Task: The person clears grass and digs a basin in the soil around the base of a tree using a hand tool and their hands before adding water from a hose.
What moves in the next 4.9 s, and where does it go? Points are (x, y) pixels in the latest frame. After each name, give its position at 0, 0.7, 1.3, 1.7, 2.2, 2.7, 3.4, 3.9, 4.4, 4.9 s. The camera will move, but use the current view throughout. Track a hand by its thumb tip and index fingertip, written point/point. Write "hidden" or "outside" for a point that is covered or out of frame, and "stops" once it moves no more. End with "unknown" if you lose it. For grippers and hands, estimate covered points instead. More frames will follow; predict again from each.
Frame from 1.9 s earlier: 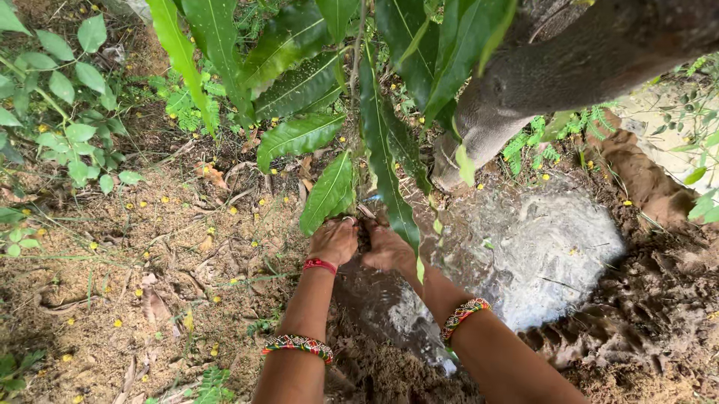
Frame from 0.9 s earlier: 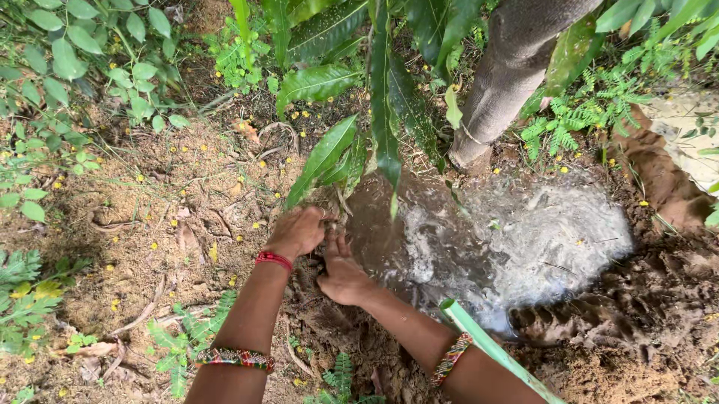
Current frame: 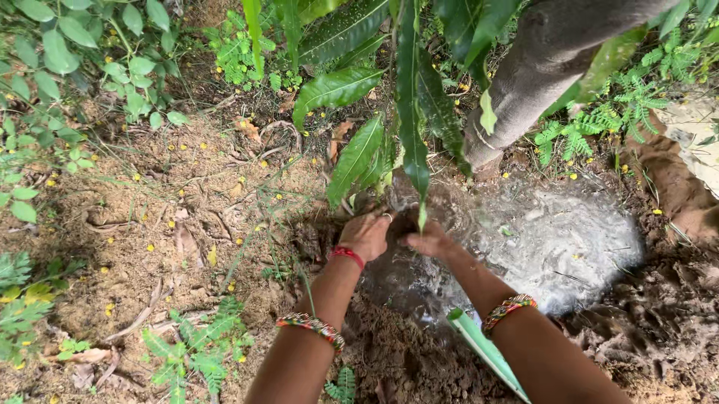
left hand: (373, 235)/(388, 218) (377, 233)/(382, 233) (331, 221)/(333, 222) (312, 220)/(329, 206) (358, 228)/(353, 211) (359, 238)/(353, 213) (334, 258)/(350, 250) (326, 290)/(324, 279) (367, 277)/(364, 271) (355, 300)/(360, 292)
right hand: (405, 238)/(407, 219) (378, 273)/(399, 251) (331, 267)/(338, 243) (325, 244)/(324, 220) (379, 236)/(378, 207) (368, 249)/(378, 226) (331, 299)/(357, 276) (355, 283)/(353, 269) (396, 290)/(388, 279) (360, 318)/(372, 297)

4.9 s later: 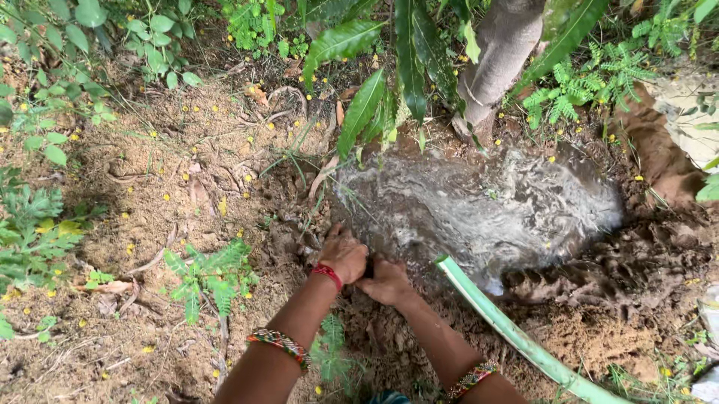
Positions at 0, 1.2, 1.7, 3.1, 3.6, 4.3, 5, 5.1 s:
left hand: (352, 265)/(356, 259) (396, 269)/(396, 260) (380, 270)/(373, 273) (356, 213)/(358, 202) (405, 183)/(408, 163) (433, 155)/(438, 130) (423, 174)/(432, 161) (425, 177)/(432, 168)
right hand: (357, 279)/(368, 262) (399, 277)/(409, 262) (384, 293)/(394, 274) (384, 232)/(377, 220) (425, 186)/(444, 141) (455, 168)/(464, 138) (448, 186)/(449, 154) (452, 193)/(449, 161)

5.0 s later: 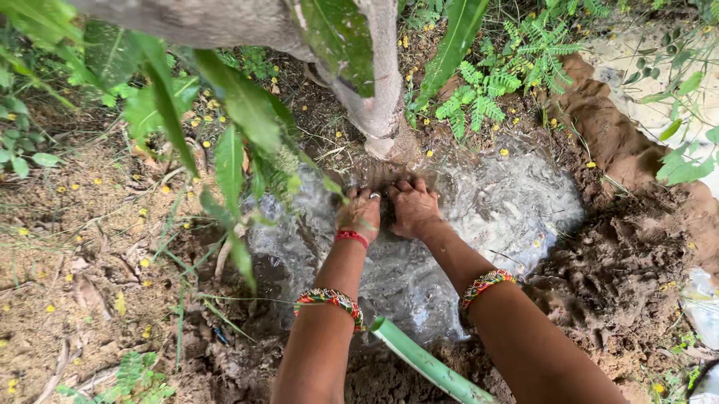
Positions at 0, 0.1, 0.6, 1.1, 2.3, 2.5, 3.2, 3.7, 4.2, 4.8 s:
small fern-like weed: (473, 104) (473, 104) (473, 104) (473, 104) (473, 104) (473, 104) (473, 104) (464, 81) (472, 126) (430, 169)
left hand: (369, 215)/(378, 197) (372, 218)/(379, 205) (385, 244)/(384, 230) (414, 210)/(397, 188) (401, 175)/(411, 175) (413, 196)/(413, 194) (462, 167)/(459, 136) (446, 156)/(439, 124) (452, 167)/(448, 136) (449, 203)/(446, 187)
right hand: (396, 227)/(390, 190) (401, 234)/(391, 197) (408, 248)/(408, 229) (446, 178)/(428, 182) (433, 196)/(429, 192) (435, 197)/(431, 190) (464, 164)/(471, 153) (451, 163)/(459, 122) (457, 178)/(468, 144) (459, 216)/(473, 182)

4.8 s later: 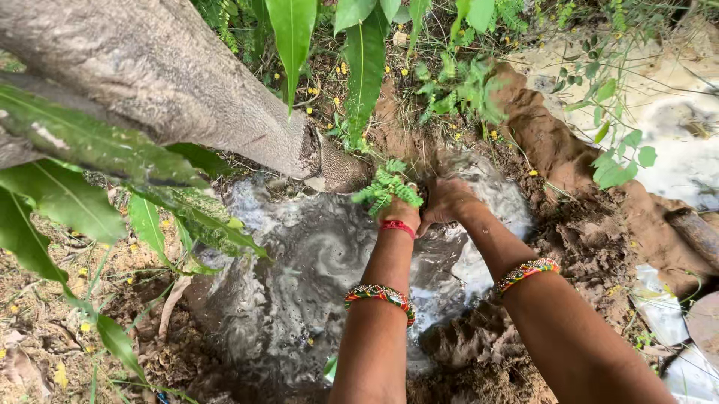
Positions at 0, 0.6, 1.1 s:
left hand: (413, 220)/(408, 203) (427, 262)/(424, 237) (225, 251)/(220, 231)
right hand: (420, 237)/(430, 198) (441, 272)/(443, 231) (212, 276)/(222, 273)

